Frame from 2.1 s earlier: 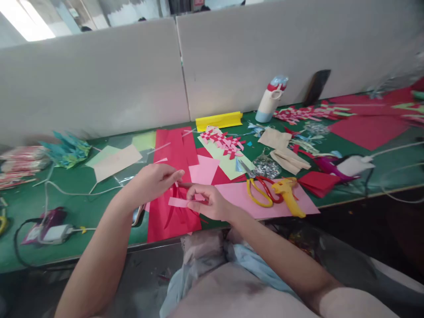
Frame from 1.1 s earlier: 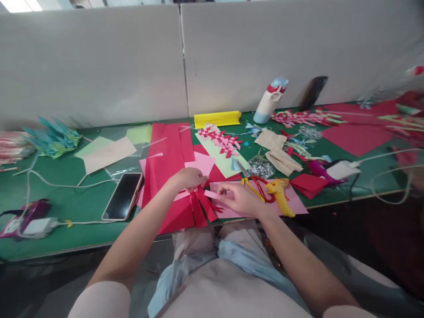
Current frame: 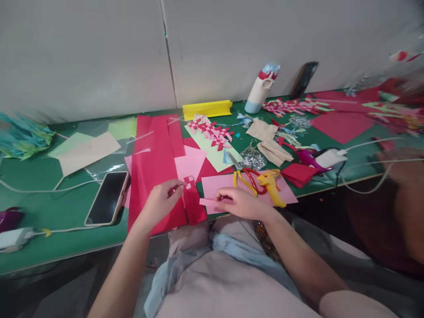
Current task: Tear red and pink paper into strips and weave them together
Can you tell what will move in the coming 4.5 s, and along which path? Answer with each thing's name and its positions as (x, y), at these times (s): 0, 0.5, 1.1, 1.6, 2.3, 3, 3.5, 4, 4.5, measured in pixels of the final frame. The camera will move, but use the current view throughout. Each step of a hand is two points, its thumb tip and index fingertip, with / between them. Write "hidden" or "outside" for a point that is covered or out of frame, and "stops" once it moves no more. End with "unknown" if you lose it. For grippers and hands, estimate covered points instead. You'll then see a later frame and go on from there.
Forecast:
folded pink paper strip: (211, 203) (197, 224) (190, 252) (192, 242) (198, 235) (190, 238) (194, 228) (200, 217) (198, 213)
left hand: (184, 187)/(187, 188) (192, 208)/(195, 213) (199, 227)/(190, 238) (192, 228)/(196, 236) (199, 237)/(202, 237) (190, 239)/(182, 251) (193, 228)/(186, 237) (206, 216)/(198, 226) (203, 210)/(196, 221)
right hand: (214, 204)/(218, 207) (197, 216)/(193, 218) (201, 225)/(195, 220) (208, 231)/(206, 223) (209, 232)/(207, 225) (205, 219)/(203, 214) (206, 211)/(202, 212) (207, 209)/(203, 211) (207, 214)/(204, 210)

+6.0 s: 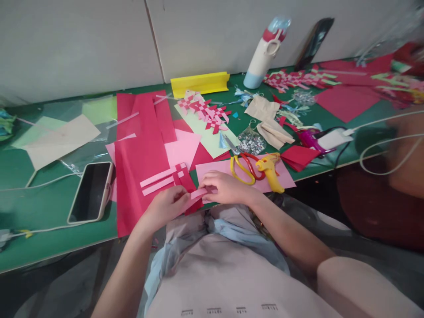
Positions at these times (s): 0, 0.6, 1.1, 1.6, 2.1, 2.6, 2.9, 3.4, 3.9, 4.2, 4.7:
folded pink paper strip: (193, 196) (193, 196) (189, 190) (187, 179) (184, 177) (177, 191) (174, 192) (173, 195) (180, 189) (182, 185) (177, 191)
left hand: (189, 195)/(184, 204) (190, 194)/(184, 204) (187, 189)/(181, 197) (185, 178)/(179, 185) (189, 174)/(180, 182) (174, 186)/(174, 193) (170, 192)/(171, 196) (172, 190)/(172, 194) (172, 190)/(171, 194) (171, 192)/(171, 194) (170, 193)/(172, 193)
right hand: (203, 198)/(200, 192) (204, 197)/(199, 192) (202, 190)/(196, 185) (196, 179)/(191, 176) (190, 181)/(184, 177) (191, 181)/(188, 181) (188, 181)/(188, 181) (186, 183)/(185, 184) (188, 180)/(189, 182) stops

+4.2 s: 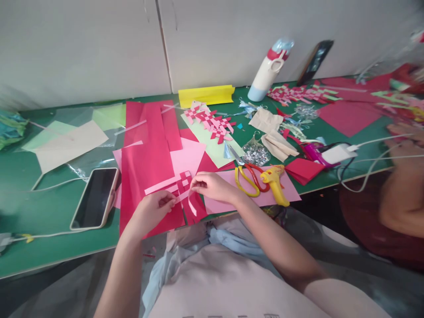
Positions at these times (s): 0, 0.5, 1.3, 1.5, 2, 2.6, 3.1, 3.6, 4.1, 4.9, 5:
folded pink paper strip: (187, 194) (182, 200) (187, 197) (191, 193) (194, 194) (191, 191) (183, 192) (190, 195) (190, 195) (199, 208) (199, 208)
left hand: (176, 201)/(176, 203) (175, 202)/(176, 202) (181, 209)/(192, 204) (196, 221)/(198, 209) (193, 208)/(196, 208) (186, 202)/(192, 200) (171, 193)/(175, 188) (173, 176)/(170, 178) (170, 178)/(164, 183) (165, 176)/(161, 183) (166, 175)/(162, 182)
right hand: (193, 188)/(193, 190) (193, 189)/(193, 190) (195, 187)/(196, 189) (195, 188)/(196, 189) (196, 188)/(197, 190) (198, 191)/(197, 192) (199, 193)/(197, 196) (198, 195)/(197, 198) (197, 199)/(197, 202) (199, 204)/(201, 210) (199, 204)/(201, 210)

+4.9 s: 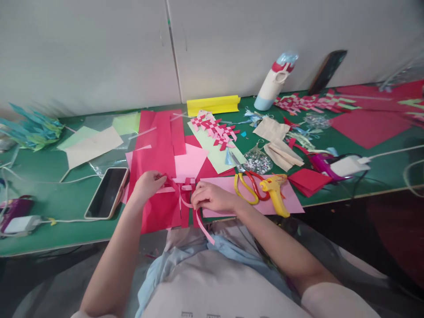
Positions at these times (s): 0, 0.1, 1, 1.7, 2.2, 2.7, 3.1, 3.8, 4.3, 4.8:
folded pink paper strip: (195, 209) (195, 210) (194, 210) (192, 207) (187, 207) (182, 201) (179, 201) (184, 199) (177, 200) (182, 198)
left hand: (168, 177)/(163, 184) (168, 176)/(165, 183) (175, 200)/(183, 191) (173, 206)/(173, 198) (181, 210)/(186, 205) (179, 210)/(186, 208) (179, 212)/(187, 209) (179, 201)/(178, 201) (178, 213)/(185, 207) (178, 199)/(173, 208)
right hand: (195, 206)/(197, 212) (195, 206)/(197, 212) (195, 206)/(194, 210) (194, 204)/(195, 208) (193, 200)/(194, 201) (193, 195)/(193, 195) (192, 195)/(192, 196) (194, 200)/(194, 201) (190, 195)/(189, 196) (194, 201)/(194, 203)

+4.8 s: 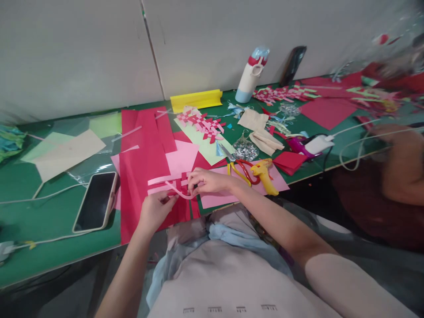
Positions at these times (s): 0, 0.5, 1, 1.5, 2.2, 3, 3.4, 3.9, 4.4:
left hand: (176, 196)/(172, 205) (175, 180)/(171, 189) (175, 202)/(172, 199) (168, 194)/(168, 193) (159, 190)/(161, 185) (171, 206)/(180, 199) (177, 199)/(176, 196) (182, 199)/(181, 195) (173, 194)/(185, 189)
right hand: (192, 195)/(193, 196) (190, 191)/(190, 193) (188, 190)/(190, 190) (190, 178)/(188, 181) (181, 184)/(180, 186) (185, 188)/(185, 192) (188, 190)/(187, 195) (187, 201)/(184, 195) (191, 200)/(190, 199)

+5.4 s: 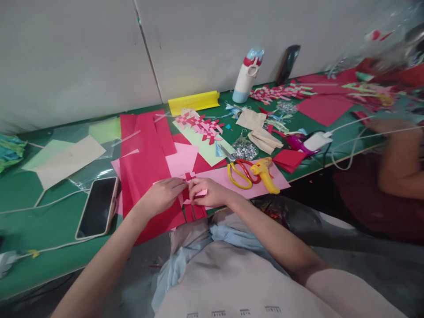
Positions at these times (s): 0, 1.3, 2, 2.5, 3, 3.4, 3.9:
left hand: (178, 192)/(189, 188) (182, 191)/(186, 189) (180, 183)/(185, 186) (185, 200)/(189, 182) (175, 208)/(180, 195) (200, 225)/(208, 211) (198, 225)/(208, 212)
right hand: (194, 202)/(191, 203) (195, 202)/(192, 203) (190, 201)/(191, 199) (195, 200)/(190, 188) (211, 187)/(207, 185) (209, 193)/(208, 192) (208, 192)/(209, 192)

